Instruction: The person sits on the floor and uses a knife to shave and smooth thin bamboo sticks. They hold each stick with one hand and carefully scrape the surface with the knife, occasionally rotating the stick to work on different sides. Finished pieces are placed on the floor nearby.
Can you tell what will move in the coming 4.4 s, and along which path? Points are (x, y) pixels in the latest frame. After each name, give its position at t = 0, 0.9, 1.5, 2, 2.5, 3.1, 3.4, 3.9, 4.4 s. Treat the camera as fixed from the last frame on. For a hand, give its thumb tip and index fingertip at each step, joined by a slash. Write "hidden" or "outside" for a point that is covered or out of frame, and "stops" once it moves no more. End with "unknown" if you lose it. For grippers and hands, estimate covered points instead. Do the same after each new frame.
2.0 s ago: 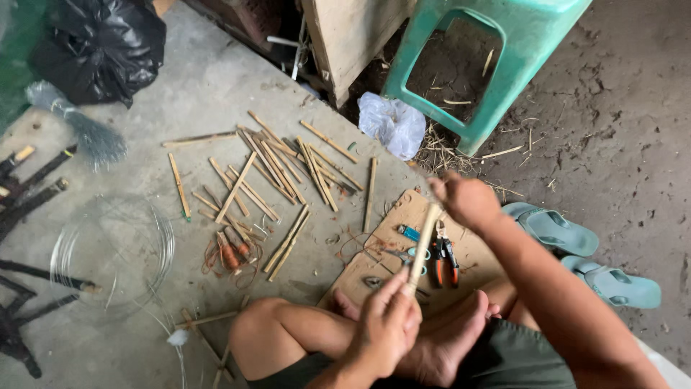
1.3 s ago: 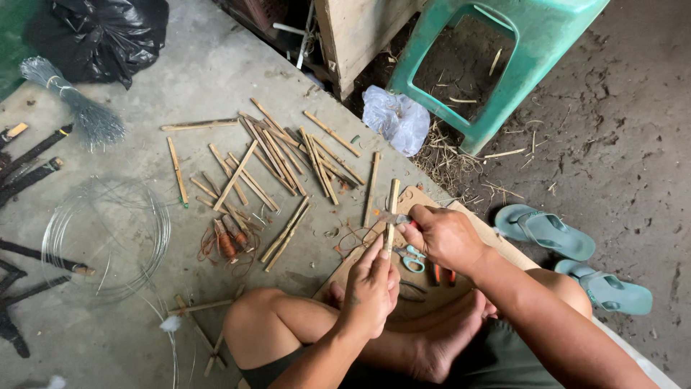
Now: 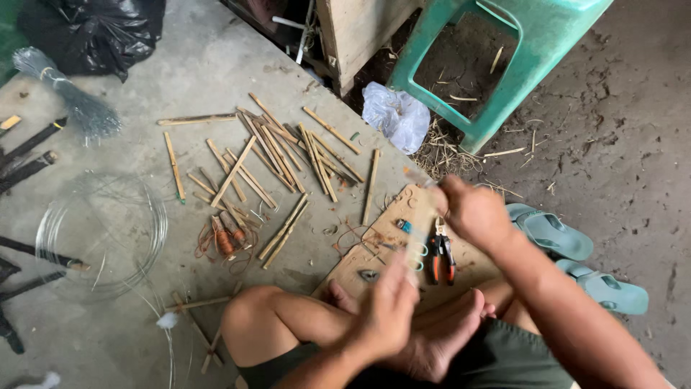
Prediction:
flat pale bamboo stick: (416, 243) (408, 228) (391, 210) (386, 221) (392, 221) (385, 231) (387, 238) (401, 255) (388, 223)
red-handled utility knife: (445, 196) (455, 185) (416, 230) (416, 226) (426, 227) (419, 225) (421, 215) (474, 187) (411, 245)
left hand: (414, 270)/(417, 244) (406, 261)/(398, 228) (387, 236)/(393, 212) (386, 247)/(390, 230) (391, 250)/(395, 234) (385, 256)/(385, 227) (386, 263)/(385, 236) (403, 285)/(404, 256) (387, 249)/(388, 226)
right hand: (431, 196)/(443, 189) (429, 189)/(429, 191) (405, 240)/(425, 235) (401, 229)/(421, 225) (418, 231)/(430, 230) (402, 229)/(420, 226) (406, 219)/(425, 214) (455, 176)/(468, 185) (397, 254)/(416, 247)

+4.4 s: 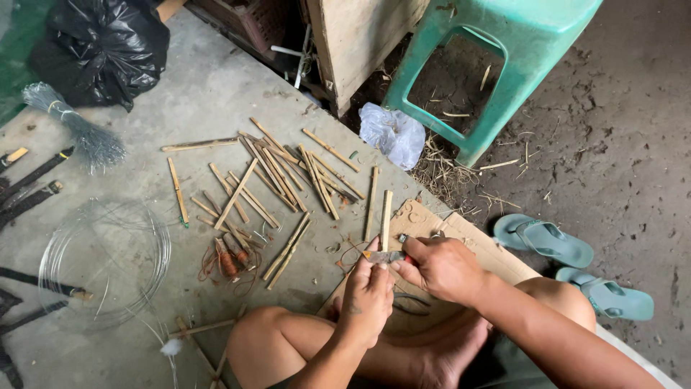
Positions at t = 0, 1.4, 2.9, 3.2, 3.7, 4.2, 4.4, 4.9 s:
flat pale bamboo stick: (384, 238) (362, 191) (397, 238) (417, 248) (387, 221) (388, 231) (433, 258) (393, 211)
red-handled utility knife: (408, 258) (406, 257) (430, 221) (451, 203) (417, 255) (415, 249) (457, 208) (412, 256)
left hand: (384, 263)/(384, 241) (379, 237)/(386, 231) (395, 277)/(401, 268) (405, 291)/(410, 277) (386, 267)/(395, 262) (390, 281)/(391, 273) (412, 312)/(408, 288) (387, 259)/(391, 255)
right hand: (394, 267)/(413, 260) (388, 256)/(382, 256) (412, 221)/(426, 217) (438, 197)/(447, 199) (404, 254)/(414, 251) (402, 250)/(413, 243) (442, 202)/(454, 204) (401, 265)/(415, 258)

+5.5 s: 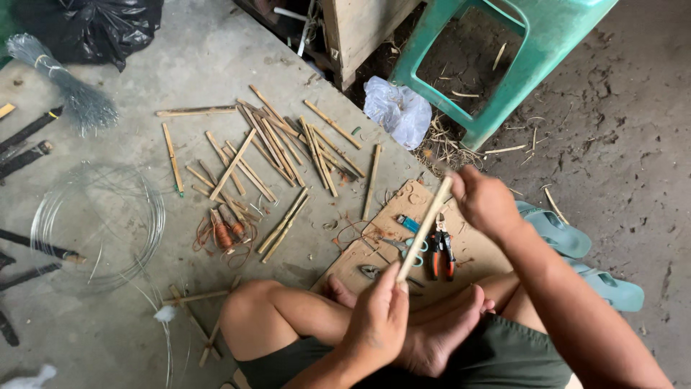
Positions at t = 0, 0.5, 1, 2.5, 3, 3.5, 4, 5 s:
flat pale bamboo stick: (424, 230) (395, 202) (411, 230) (393, 207) (397, 218) (402, 231) (390, 205) (399, 220)
red-handled utility knife: (464, 186) (410, 247) (441, 204) (414, 240) (425, 230) (444, 195) (411, 247) (431, 220)
left hand: (403, 282)/(405, 260) (393, 254)/(394, 230) (403, 279)/(403, 249) (387, 263)/(392, 243) (387, 274)/(388, 243) (395, 291)/(395, 258) (384, 253)/(394, 255) (388, 272)/(392, 249)
right hand: (448, 177)/(461, 182) (401, 254)/(412, 245) (429, 203)/(439, 202) (404, 241)/(418, 234) (411, 235)/(426, 231) (433, 194)/(444, 194) (398, 258)/(415, 252) (417, 221)/(433, 220)

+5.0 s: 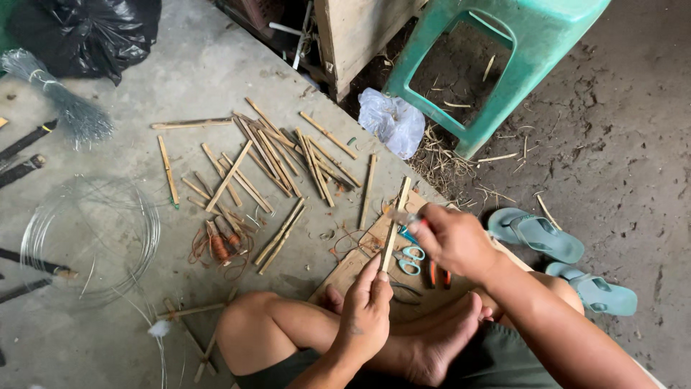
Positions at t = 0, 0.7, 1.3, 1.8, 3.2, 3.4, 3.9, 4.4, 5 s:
flat pale bamboo stick: (395, 226) (414, 256) (409, 231) (382, 202) (378, 213) (382, 217) (390, 229) (379, 206) (380, 212)
red-handled utility knife: (426, 226) (452, 192) (452, 191) (435, 193) (409, 215) (418, 205) (456, 165) (404, 241) (410, 226)
left hand: (385, 278)/(388, 255) (397, 279)/(417, 276) (385, 270)/(389, 268) (375, 252)/(383, 249) (384, 266)/(382, 233) (386, 271)/(385, 237) (387, 278)/(386, 255) (382, 246)/(393, 246) (383, 259)/(389, 240)
right hand: (413, 226)/(428, 226) (432, 198)/(435, 207) (431, 200)/(427, 194) (417, 193)/(425, 182) (396, 221)/(412, 216) (402, 210)/(418, 207) (442, 157)/(457, 171) (390, 250)/(408, 242) (395, 228)/(413, 224)

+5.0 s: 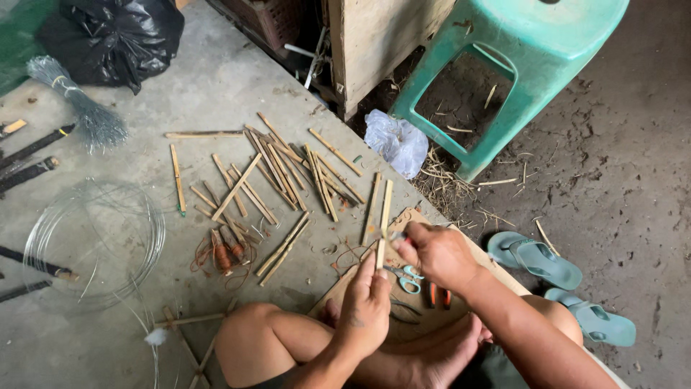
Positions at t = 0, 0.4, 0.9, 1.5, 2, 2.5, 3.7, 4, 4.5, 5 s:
flat pale bamboo stick: (383, 227) (408, 247) (389, 229) (392, 239) (389, 235) (409, 243) (407, 261) (400, 184) (382, 198) (383, 206)
red-handled utility knife: (411, 242) (444, 203) (410, 263) (449, 217) (420, 246) (448, 214) (460, 228) (437, 251) (421, 243) (399, 258)
left hand: (384, 273)/(391, 255) (400, 296)/(399, 275) (389, 270)/(395, 259) (389, 285)/(392, 271) (389, 286)/(385, 264) (400, 288)/(407, 273) (375, 291)/(380, 294) (376, 237)/(369, 218) (372, 249)/(383, 242) (378, 260)/(385, 242)
right hand: (397, 244)/(415, 240) (427, 198)/(439, 200) (397, 267)/(416, 261) (435, 212)/(447, 219) (406, 245)/(421, 242) (434, 217)/(426, 210) (439, 231)/(439, 239) (425, 227)/(419, 236) (411, 249)/(417, 245) (390, 262)/(401, 253)

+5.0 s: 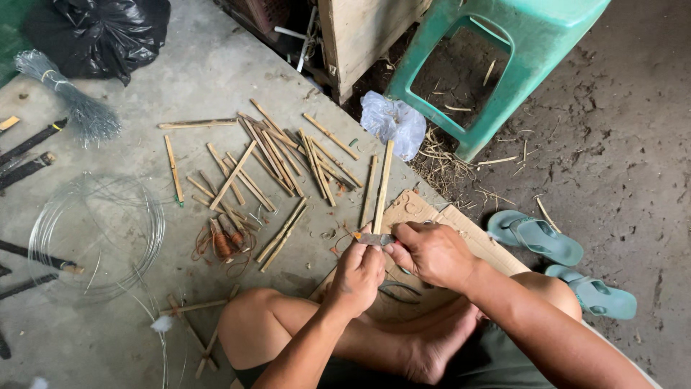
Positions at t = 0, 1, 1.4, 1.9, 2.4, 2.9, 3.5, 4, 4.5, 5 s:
flat pale bamboo stick: (382, 191) (387, 205) (431, 246) (411, 252) (389, 214) (391, 218) (389, 221) (386, 226) (392, 236) (381, 223)
red-handled utility knife: (399, 243) (413, 227) (460, 196) (447, 184) (415, 249) (410, 251) (412, 238) (417, 225) (466, 187) (402, 257)
left hand: (378, 246)/(385, 228) (385, 260)/(390, 235) (404, 301)/(405, 275) (402, 275)/(423, 272) (386, 262)/(391, 248) (387, 260)/(390, 267) (387, 265)/(388, 236) (385, 269)/(385, 241) (394, 285)/(397, 258) (344, 245)/(383, 236)
right hand: (390, 248)/(401, 238) (401, 232)/(415, 226) (444, 189)/(453, 186) (421, 186)/(429, 197) (409, 251)/(415, 243) (399, 258)/(411, 248) (402, 244)/(415, 236) (405, 224)/(420, 218) (448, 176)/(458, 187) (391, 264)/(406, 260)

